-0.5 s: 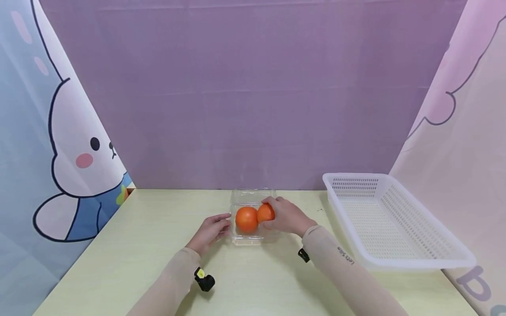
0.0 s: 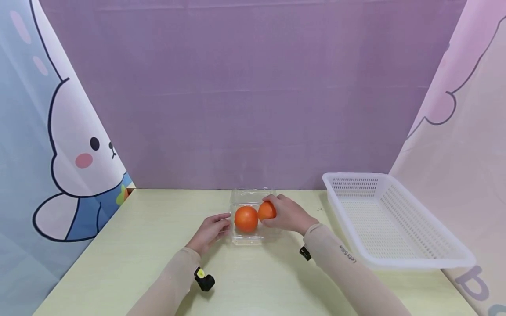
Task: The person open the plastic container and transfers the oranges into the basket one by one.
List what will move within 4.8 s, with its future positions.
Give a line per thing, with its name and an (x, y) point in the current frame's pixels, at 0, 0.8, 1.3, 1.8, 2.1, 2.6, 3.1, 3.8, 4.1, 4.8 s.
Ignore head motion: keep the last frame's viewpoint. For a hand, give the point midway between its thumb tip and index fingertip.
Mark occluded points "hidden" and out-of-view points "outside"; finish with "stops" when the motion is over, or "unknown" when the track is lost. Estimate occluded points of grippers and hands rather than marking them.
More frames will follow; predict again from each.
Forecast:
orange: (268, 212) (272, 205) (279, 196) (286, 191) (294, 187) (308, 185) (321, 183) (344, 185) (349, 188) (360, 198)
right hand: (262, 212) (266, 205) (273, 197) (281, 191) (289, 187) (302, 184) (315, 182) (338, 183) (344, 186) (355, 195)

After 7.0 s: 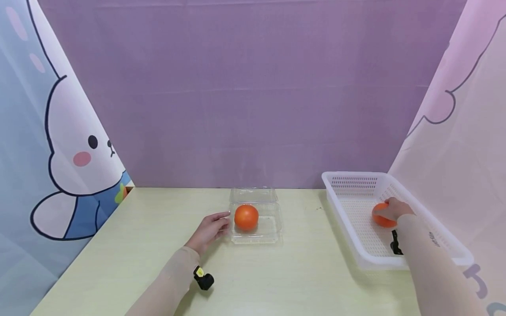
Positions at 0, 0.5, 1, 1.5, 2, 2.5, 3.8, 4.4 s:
right hand: (380, 209) (381, 208) (380, 208) (378, 205) (376, 200) (372, 193) (351, 181) (335, 178)

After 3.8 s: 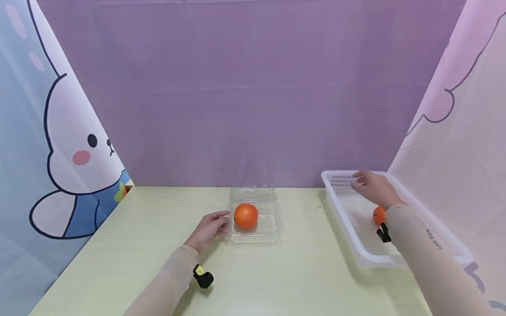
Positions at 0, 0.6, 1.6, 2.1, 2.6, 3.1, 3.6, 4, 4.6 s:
right hand: (350, 180) (335, 177) (316, 180) (302, 184) (289, 189) (278, 194) (266, 200) (261, 204) (253, 208)

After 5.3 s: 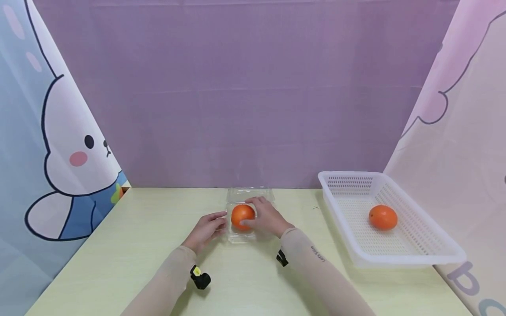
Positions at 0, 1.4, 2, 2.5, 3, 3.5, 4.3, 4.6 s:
orange: (243, 218) (242, 218) (242, 217) (241, 217) (241, 213) (242, 212) (249, 208) (251, 206)

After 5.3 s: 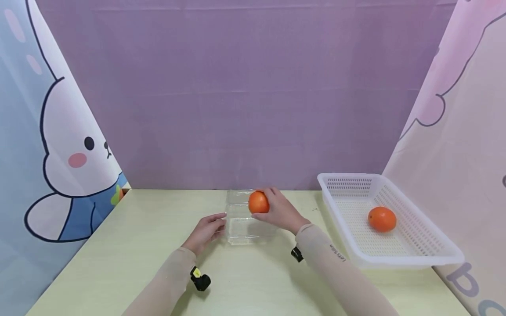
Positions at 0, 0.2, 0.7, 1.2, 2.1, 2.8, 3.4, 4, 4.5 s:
orange: (259, 203) (262, 200) (273, 194) (282, 188) (304, 182) (322, 178) (338, 180) (349, 187) (350, 190)
right hand: (252, 204) (255, 202) (266, 195) (276, 188) (299, 182) (316, 177) (333, 179) (343, 184) (345, 188)

